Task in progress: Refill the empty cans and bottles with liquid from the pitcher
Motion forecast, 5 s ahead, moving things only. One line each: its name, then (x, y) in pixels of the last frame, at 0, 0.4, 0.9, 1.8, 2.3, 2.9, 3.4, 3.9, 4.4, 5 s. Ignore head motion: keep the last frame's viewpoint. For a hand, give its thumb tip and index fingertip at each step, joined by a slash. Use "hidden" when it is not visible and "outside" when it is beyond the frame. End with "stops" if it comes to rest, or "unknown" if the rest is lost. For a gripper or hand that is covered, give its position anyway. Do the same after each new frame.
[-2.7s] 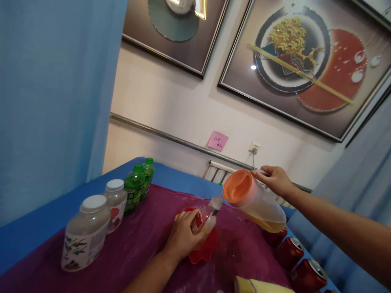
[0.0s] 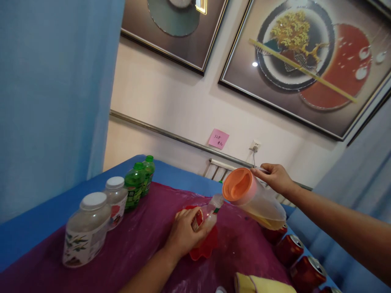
white bottle cap: (221, 290) (221, 290) (221, 290) (221, 290) (221, 290) (221, 290) outside (227, 205) stops
clear pitcher with orange lid: (254, 199) (254, 199) (253, 199) (251, 202) (246, 218) (261, 222) stops
left hand: (210, 223)/(204, 219) (209, 225)/(204, 218) (211, 224)/(204, 219) (210, 224)/(204, 218) (203, 219)/(197, 204) (204, 215)/(195, 200) (205, 216)/(195, 201) (201, 222)/(196, 203) (209, 235)/(207, 210) (211, 236)/(207, 211)
right hand: (250, 170)/(268, 177) (250, 170)/(267, 178) (250, 171)/(269, 178) (250, 173)/(267, 181) (267, 203)/(269, 218) (282, 234)/(284, 231) outside/(212, 288) (227, 208)/(233, 200) (224, 211)/(230, 206) (224, 211)/(224, 200)

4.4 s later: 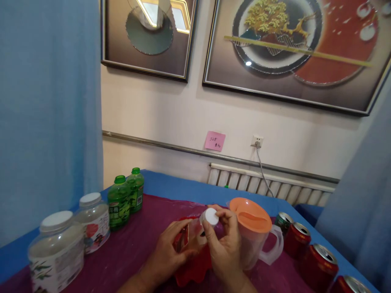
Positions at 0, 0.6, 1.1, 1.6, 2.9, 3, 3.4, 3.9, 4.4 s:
left hand: (197, 253)/(194, 223) (197, 255)/(194, 224) (194, 254)/(194, 224) (198, 259)/(195, 226) (198, 262)/(195, 228) (198, 263)/(195, 228) (198, 261)/(195, 227) (197, 262)/(194, 228) (195, 259)/(193, 226)
right hand: (206, 223)/(214, 216) (206, 223)/(209, 209) (210, 225)/(210, 208) (206, 227)/(211, 212) (204, 228)/(212, 213) (204, 229)/(212, 215) (209, 228)/(212, 213) (207, 229)/(216, 212) (212, 228)/(217, 208)

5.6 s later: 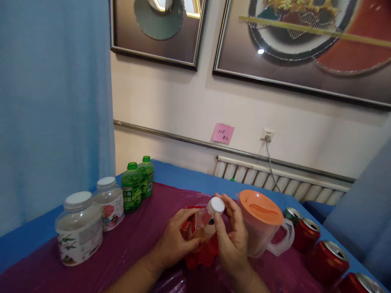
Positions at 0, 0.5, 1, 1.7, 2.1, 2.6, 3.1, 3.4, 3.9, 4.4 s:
small clear plastic bottle: (202, 225) (201, 226) outside (283, 210) (279, 204) (280, 210) stops
white bottle cap: (217, 205) (218, 207) (315, 235) (298, 184) (286, 183) (289, 191) stops
white-lidded jar with leaf label: (79, 230) (79, 230) (79, 230) (79, 230) (79, 230) (79, 230) (79, 230) (79, 230) (79, 230) (72, 239)
left hand: (202, 241)/(201, 213) (205, 243)/(202, 213) (200, 223)/(198, 205) (200, 219)/(198, 205) (199, 218)/(198, 205) (197, 218)/(196, 207) (185, 228)/(189, 216) (175, 220)/(179, 205) (88, 231)/(55, 216) (94, 230)/(72, 228)
right hand: (217, 216)/(223, 198) (212, 213)/(221, 194) (305, 234)/(296, 217) (287, 183)/(294, 183) (278, 183)/(285, 182) (309, 189)/(312, 188) outside outside outside outside/(179, 292)

